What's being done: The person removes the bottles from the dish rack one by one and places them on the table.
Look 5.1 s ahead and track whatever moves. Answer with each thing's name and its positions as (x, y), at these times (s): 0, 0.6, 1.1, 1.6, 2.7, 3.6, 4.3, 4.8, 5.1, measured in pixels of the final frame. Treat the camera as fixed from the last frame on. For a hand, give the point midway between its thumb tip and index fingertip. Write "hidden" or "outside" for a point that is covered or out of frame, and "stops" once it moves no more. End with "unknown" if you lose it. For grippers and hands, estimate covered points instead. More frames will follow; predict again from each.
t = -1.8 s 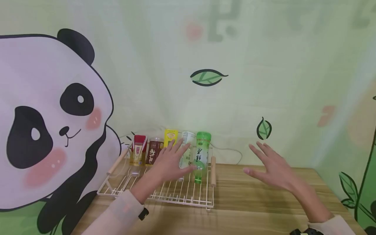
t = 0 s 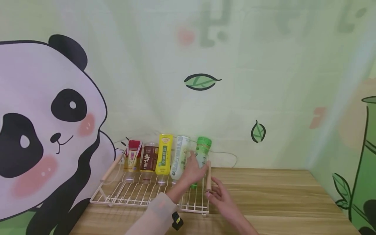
green plastic bottle: (201, 159) (201, 159) (201, 159) (201, 154) (216, 171) (216, 174) (231, 170) (265, 155) (286, 153)
left hand: (196, 153) (195, 159) (195, 160) (195, 155) (207, 167) (209, 171) (204, 157) (182, 143) (179, 145)
right hand: (205, 179) (205, 180) (205, 180) (208, 179) (215, 166) (215, 170) (232, 166) (261, 156) (277, 151)

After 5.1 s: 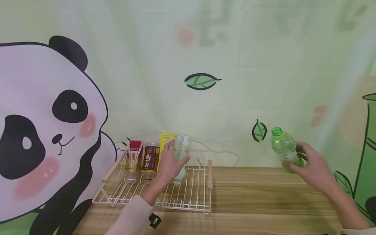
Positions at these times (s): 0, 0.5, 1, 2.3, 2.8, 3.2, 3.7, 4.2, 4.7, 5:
green plastic bottle: (288, 151) (314, 158) (321, 172) stops
white-labelled bottle: (182, 157) (182, 157) (182, 157) (191, 157) (191, 156) (195, 154) (199, 152) (211, 158) (216, 171) (216, 173)
left hand: (180, 145) (182, 151) (183, 154) (185, 163) (187, 162) (191, 161) (192, 158) (198, 162) (207, 169) (207, 171)
right hand: (278, 150) (302, 157) (311, 169) (308, 175) (307, 185) unknown

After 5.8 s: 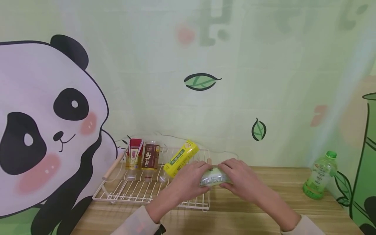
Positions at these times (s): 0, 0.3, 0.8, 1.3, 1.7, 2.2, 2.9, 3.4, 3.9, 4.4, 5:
white-labelled bottle: (213, 177) (212, 177) (210, 176) (215, 164) (231, 155) (270, 147) (300, 161) (298, 173) stops
yellow-labelled bottle: (179, 161) (179, 161) (179, 161) (179, 161) (179, 161) (179, 161) (179, 161) (175, 155) (173, 153) (170, 151) (171, 148)
left hand: (208, 173) (208, 172) (208, 171) (200, 157) (187, 147) (179, 145) (178, 153) (175, 157) (175, 157) stops
right hand: (215, 172) (214, 172) (214, 171) (223, 161) (238, 154) (266, 150) (286, 159) (287, 169) (288, 172) (288, 174) (288, 175)

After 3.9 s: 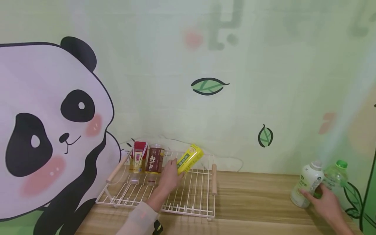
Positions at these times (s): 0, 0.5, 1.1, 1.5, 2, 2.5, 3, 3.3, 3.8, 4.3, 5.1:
yellow-labelled bottle: (187, 161) (184, 159) (184, 156) (189, 156) (190, 159) (196, 158) (209, 151) (227, 154) (233, 171) (238, 179) (238, 188)
left hand: (179, 161) (179, 162) (178, 164) (179, 166) (178, 166) (180, 164) (188, 161) (197, 165) (208, 175) (214, 178) (213, 180)

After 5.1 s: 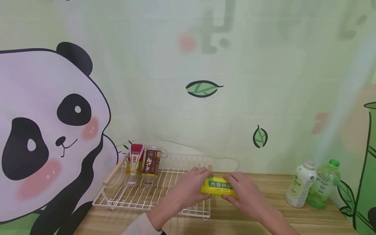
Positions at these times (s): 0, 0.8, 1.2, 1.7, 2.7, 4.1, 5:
yellow-labelled bottle: (219, 186) (220, 185) (221, 184) (224, 186) (269, 174) (277, 182) (276, 183)
left hand: (208, 181) (210, 180) (210, 179) (202, 176) (152, 155) (151, 163) (152, 163)
right hand: (218, 182) (219, 182) (218, 181) (224, 182) (260, 170) (269, 178) (267, 186)

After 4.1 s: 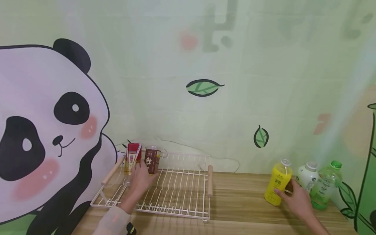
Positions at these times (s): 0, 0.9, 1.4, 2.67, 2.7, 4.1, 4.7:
brown-labelled tea bottle: (151, 163) (152, 164) (161, 161) (215, 184) (216, 184) (215, 191) (221, 185)
left hand: (150, 162) (151, 163) (158, 160) (205, 177) (205, 178) (207, 184) (197, 178)
right hand: (269, 179) (268, 187) (260, 192) (216, 178) (215, 179) (210, 183) (216, 180)

